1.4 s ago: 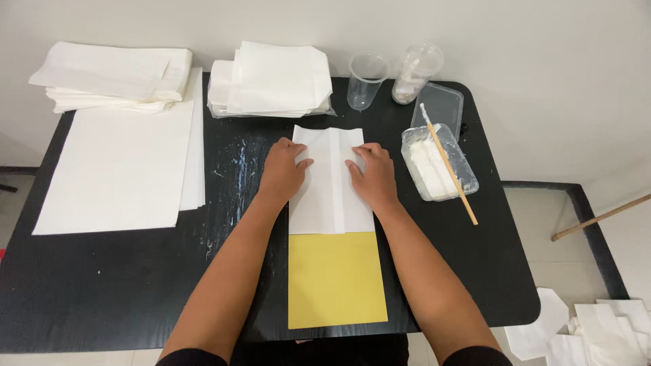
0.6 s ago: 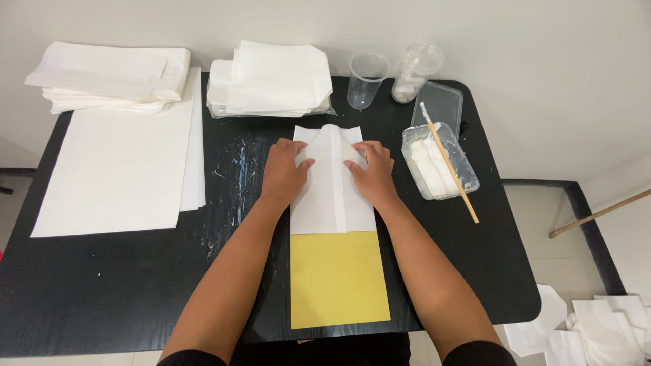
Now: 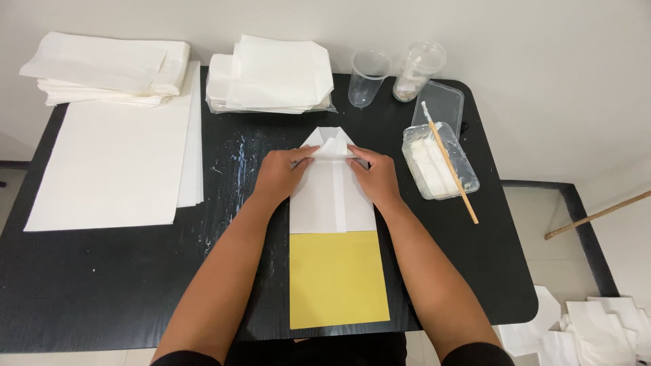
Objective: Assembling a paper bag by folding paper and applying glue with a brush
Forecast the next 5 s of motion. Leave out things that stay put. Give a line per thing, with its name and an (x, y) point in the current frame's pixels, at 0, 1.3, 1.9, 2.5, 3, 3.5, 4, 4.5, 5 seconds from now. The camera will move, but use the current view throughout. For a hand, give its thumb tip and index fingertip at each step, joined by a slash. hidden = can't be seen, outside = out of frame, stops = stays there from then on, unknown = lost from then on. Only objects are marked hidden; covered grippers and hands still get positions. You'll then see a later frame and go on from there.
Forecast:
left hand: (308, 161)/(317, 151) (354, 167)/(347, 169) (350, 160)/(347, 162) (342, 174)/(338, 173) (342, 182)/(335, 162) (341, 206)/(330, 163) (333, 220)/(330, 179) (326, 214)/(332, 195) (340, 180)/(333, 140)
right hand: (350, 161)/(346, 148) (369, 169)/(365, 134) (367, 165)/(370, 130) (353, 157)/(346, 142) (349, 160)/(344, 146) (352, 167)/(343, 147) (338, 174)/(338, 151) (330, 186)/(337, 153) (329, 195)/(337, 152)

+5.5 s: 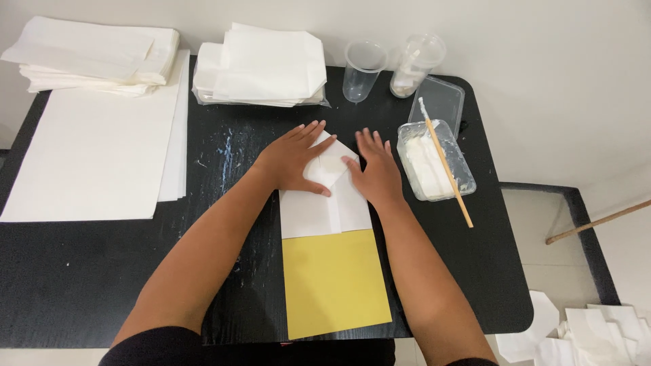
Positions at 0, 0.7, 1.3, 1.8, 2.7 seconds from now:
left hand: (333, 197)/(335, 137) (331, 195)/(332, 141) (332, 169)/(334, 142) (336, 185)/(334, 133) (331, 155)/(325, 125)
right hand: (343, 157)/(357, 132) (323, 181)/(334, 148) (325, 180)/(335, 146) (343, 162)/(342, 144) (321, 185)/(336, 145)

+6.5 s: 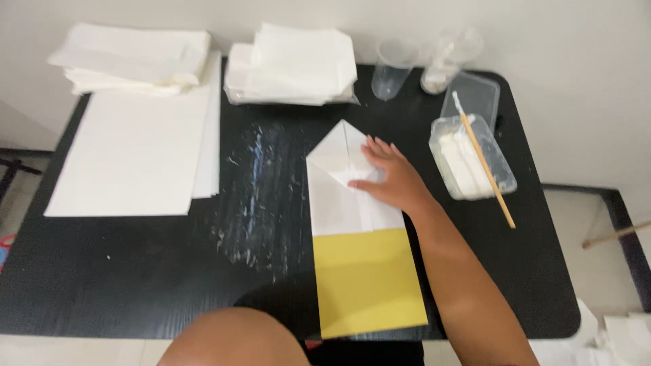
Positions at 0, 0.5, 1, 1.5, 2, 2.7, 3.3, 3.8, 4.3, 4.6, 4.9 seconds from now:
white paper bag with yellow card insert: (358, 227) (359, 228) (358, 227) (357, 226) (359, 227) (358, 228) (358, 228) (354, 229) (353, 230) (352, 230) (346, 232)
left hand: (576, 252)/(595, 210) (353, 164)/(350, 129) (362, 195)/(360, 146) (345, 185)/(352, 161) (341, 184)/(344, 176) (340, 167)/(340, 162) (339, 164)/(339, 154) (341, 173)/(339, 162) (341, 167)/(339, 164) (342, 166)/(331, 148) (349, 159)/(326, 139)
right hand: (351, 184)/(364, 145) (350, 186)/(361, 147) (373, 167)/(361, 147) (361, 184)/(352, 179) (354, 188)/(352, 185) (351, 152)/(350, 152) (366, 154)/(380, 140) (361, 154)/(361, 158) (356, 161)/(355, 152) (360, 157)/(381, 146) (356, 161)/(378, 148)

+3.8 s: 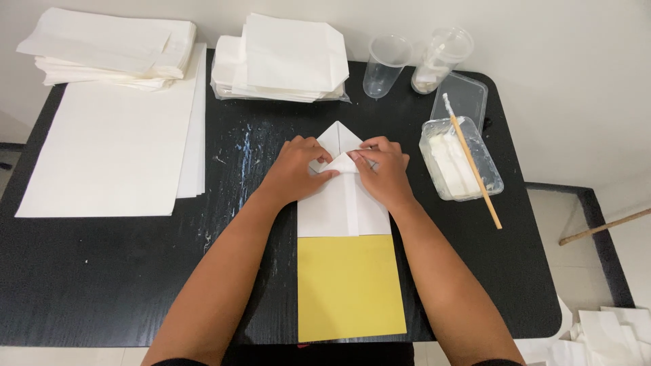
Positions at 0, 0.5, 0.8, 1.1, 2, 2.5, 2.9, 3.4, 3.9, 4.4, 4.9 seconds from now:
white paper bag with yellow card insert: (345, 231) (344, 232) (343, 232) (337, 234) (341, 221) (340, 225) (339, 226) (352, 226) (345, 250) (349, 249) (352, 247)
left hand: (333, 174)/(330, 163) (332, 168)/(330, 165) (333, 167)/(322, 149) (340, 160)/(317, 140) (330, 156)/(319, 130) (331, 161)/(320, 132) (331, 159)/(319, 134) (338, 162)/(327, 140) (332, 156)/(325, 154) (330, 150)/(331, 144) (341, 149)/(343, 132)
right hand: (353, 155)/(352, 159) (347, 162)/(346, 153) (352, 158)/(372, 147) (348, 162)/(369, 149) (358, 156)/(378, 117) (354, 164)/(372, 125) (354, 159)/(375, 125) (352, 154)/(379, 123) (323, 184)/(344, 135) (332, 174)/(356, 125) (340, 169)/(366, 122)

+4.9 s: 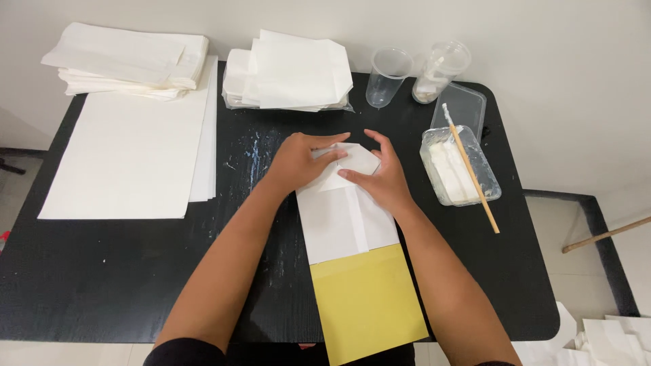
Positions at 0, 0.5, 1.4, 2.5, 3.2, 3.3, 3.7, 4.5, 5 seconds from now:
white paper bag with yellow card insert: (354, 247) (355, 245) (353, 244) (351, 239) (348, 242) (350, 242) (350, 242) (348, 240) (350, 234)
left hand: (344, 154)/(346, 138) (356, 169)/(364, 156) (348, 167)/(345, 145) (337, 157)/(334, 152) (330, 145)/(333, 141) (327, 144)/(331, 141) (346, 164)/(339, 150) (330, 151)/(325, 136) (343, 179)/(341, 163)
right hand: (343, 173)/(367, 129) (345, 170)/(370, 127) (357, 155)/(371, 131) (353, 156)/(374, 135) (355, 156)/(374, 161) (355, 156)/(373, 162) (364, 151)/(375, 162) (360, 154)/(373, 160) (380, 147)/(382, 143)

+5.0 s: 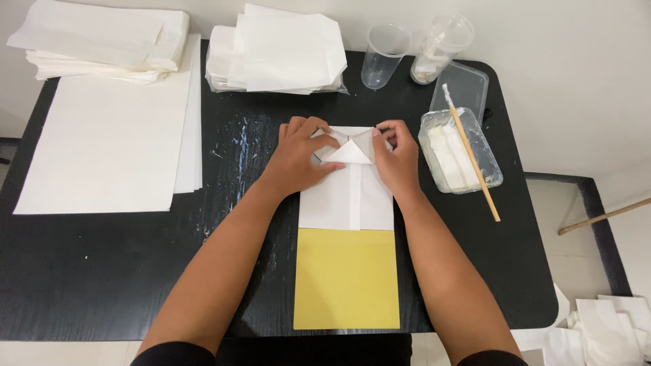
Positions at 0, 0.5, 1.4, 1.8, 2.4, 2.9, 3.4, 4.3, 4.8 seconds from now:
wooden glue brush: (471, 154) (471, 154) (471, 154) (470, 154) (496, 153) (572, 145) (543, 126) (553, 125) (554, 139)
left hand: (338, 167)/(336, 150) (335, 162)/(336, 153) (344, 169)/(337, 154) (343, 164)/(337, 154) (346, 165)/(339, 156) (344, 164)/(341, 154) (343, 162)/(341, 154) (343, 162)/(341, 154) (340, 152)/(340, 164)
right hand: (378, 132)/(379, 128) (360, 142)/(367, 138) (478, 151)/(483, 131) (457, 158)/(456, 152) (488, 153)/(485, 131) (537, 141)/(519, 142) (514, 134)/(500, 139) (527, 129)/(513, 133) (542, 130)/(541, 131)

